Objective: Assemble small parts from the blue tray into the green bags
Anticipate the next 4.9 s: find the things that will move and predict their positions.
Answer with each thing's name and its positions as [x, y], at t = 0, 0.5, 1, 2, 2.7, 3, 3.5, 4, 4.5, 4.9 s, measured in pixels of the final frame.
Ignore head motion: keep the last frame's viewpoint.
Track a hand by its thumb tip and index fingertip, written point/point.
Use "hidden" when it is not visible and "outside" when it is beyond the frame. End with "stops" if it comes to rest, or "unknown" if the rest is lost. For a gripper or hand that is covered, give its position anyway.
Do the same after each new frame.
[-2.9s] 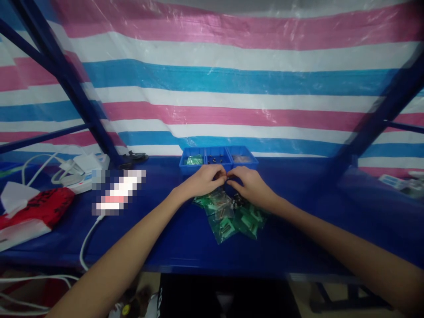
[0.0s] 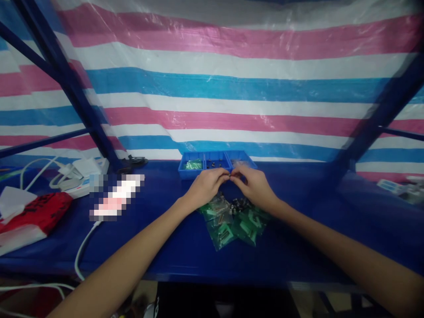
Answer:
small clear bag of parts: hidden hidden [216, 197] [219, 177] [226, 172] [226, 168] [233, 157] [237, 153] [239, 162] [239, 162]
small black component: [230, 176] [219, 163] hidden hidden hidden hidden hidden hidden hidden hidden
left hand: [228, 177]/[231, 178] [214, 168]/[216, 167] [216, 190]/[215, 184] [219, 169]/[223, 167] [224, 179]/[232, 171] [222, 176]/[229, 166] [223, 175]/[229, 158] [219, 174]/[225, 164] [217, 177]/[222, 175] [217, 180]/[222, 178]
right hand: [233, 177]/[231, 178] [223, 163]/[221, 163] [228, 188]/[221, 188] [226, 184]/[221, 178] [228, 174]/[229, 180] [230, 172]/[227, 176] [240, 162]/[235, 159] [240, 151]/[236, 154] [239, 180]/[236, 182] [236, 195]/[234, 200]

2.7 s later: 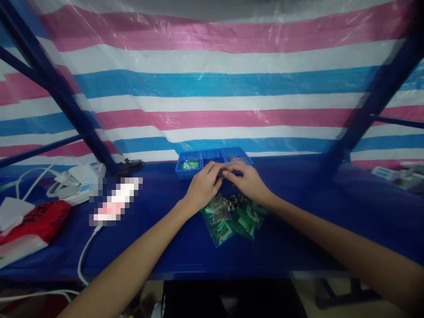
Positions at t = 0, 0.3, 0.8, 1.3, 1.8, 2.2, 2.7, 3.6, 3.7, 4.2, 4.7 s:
small clear bag of parts: [222, 170] [222, 166] [228, 155] [232, 150] [235, 160] [235, 160] [235, 160] [235, 160] [235, 160] [235, 160] hidden
left hand: [221, 177]/[228, 169] [219, 174]/[225, 164] [219, 174]/[224, 156] [215, 172]/[221, 162] [213, 176]/[218, 173] [214, 178]/[218, 176] [218, 179]/[221, 178] [216, 177]/[218, 176] [217, 177]/[218, 177] [226, 179]/[223, 180] [225, 170]/[231, 168]
right hand: [224, 172]/[225, 178] [226, 170]/[224, 174] [236, 159]/[230, 156] [236, 148]/[232, 151] [235, 177]/[232, 179] [233, 192]/[232, 197] [230, 195]/[231, 198] [230, 175]/[224, 177] [229, 177]/[225, 177] [229, 176]/[226, 175] [231, 173]/[230, 173]

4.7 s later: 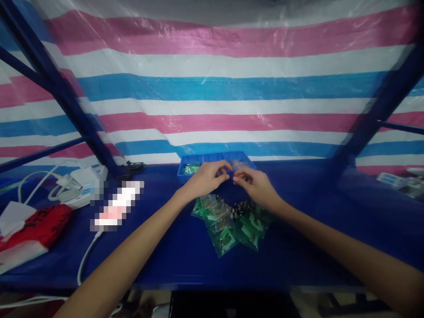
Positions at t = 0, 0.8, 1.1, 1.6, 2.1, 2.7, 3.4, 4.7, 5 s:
small black component: [233, 176] [231, 181] [231, 177] [231, 178] [218, 161] hidden hidden hidden hidden
left hand: [228, 176]/[234, 174] [231, 181]/[227, 185] [229, 182]/[233, 177] [230, 180]/[229, 180] [208, 164]/[212, 162] [206, 170]/[209, 171] [207, 171]/[212, 173] [213, 175]/[216, 169] [222, 189]/[221, 192]
right hand: [235, 178]/[233, 178] [234, 182]/[231, 183] [233, 179]/[233, 183] [235, 181]/[229, 178] [222, 161]/[219, 162] [242, 177]/[230, 169] [242, 180]/[228, 170] [239, 180]/[229, 171] [233, 187]/[228, 188]

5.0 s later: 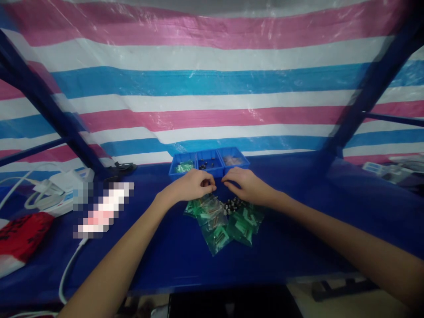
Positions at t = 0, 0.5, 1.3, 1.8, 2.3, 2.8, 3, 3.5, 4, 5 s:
small clear bag of parts: [211, 200] [208, 199] [205, 179] [215, 183] [219, 172] [221, 172] [223, 169] [222, 170] [226, 164] [231, 162]
left hand: [214, 187]/[214, 190] [208, 199]/[205, 194] [206, 174]/[208, 170] [218, 171]/[216, 170] [218, 173]/[218, 167] [222, 182]/[226, 171] [219, 180]/[225, 165] [217, 174]/[221, 166] [217, 173]/[218, 167] [209, 194]/[214, 195]
right hand: [226, 183]/[221, 185] [217, 207]/[212, 200] [218, 196]/[208, 183] [226, 185]/[216, 179] [226, 175]/[224, 178] [223, 177]/[223, 183] [226, 175]/[222, 177] [227, 171]/[223, 167] [229, 166]/[228, 173] [220, 195]/[216, 197]

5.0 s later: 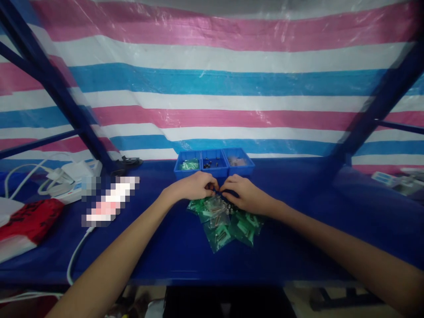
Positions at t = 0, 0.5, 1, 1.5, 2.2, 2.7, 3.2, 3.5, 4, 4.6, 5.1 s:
small black component: hidden [222, 183] [224, 179] [225, 180] [225, 180] [226, 179] [226, 169] [213, 159] hidden hidden hidden
left hand: [212, 192]/[218, 194] [220, 185]/[222, 183] [227, 180]/[225, 182] [223, 178]/[224, 182] [227, 185]/[220, 186] [225, 179]/[221, 186] [223, 171]/[229, 167] [206, 162]/[213, 158] [208, 208]/[213, 199] [224, 241]/[221, 208] [227, 229]/[218, 200]
right hand: [223, 195]/[219, 196] [226, 187]/[222, 186] [228, 179]/[225, 181] [227, 182]/[227, 189] [227, 180]/[231, 190] [228, 183]/[226, 184] [228, 173]/[230, 173] [217, 158]/[221, 157] [263, 224]/[255, 208] [260, 233]/[255, 213] [255, 205]/[249, 200]

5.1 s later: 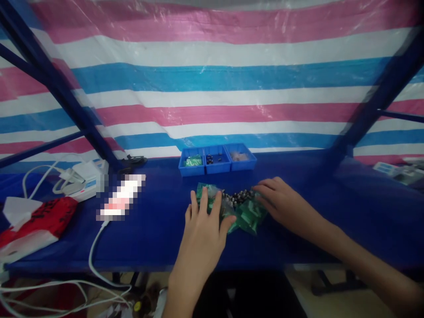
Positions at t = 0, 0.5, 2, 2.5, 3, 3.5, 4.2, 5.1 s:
small black component: hidden [244, 189] [233, 173] [231, 171] [217, 158] hidden hidden hidden
left hand: [232, 219]/[223, 193] [223, 191]/[225, 183] [231, 176]/[233, 172] [232, 174]/[231, 176] [215, 165]/[217, 160] [221, 177]/[223, 177] [224, 181]/[225, 181] [221, 191]/[224, 192]
right hand: [258, 197]/[252, 193] [251, 185]/[250, 191] [233, 175]/[234, 178] [236, 174]/[232, 172] [222, 158]/[220, 158] [237, 188]/[237, 188] [237, 188]/[237, 194] [232, 189]/[234, 196]

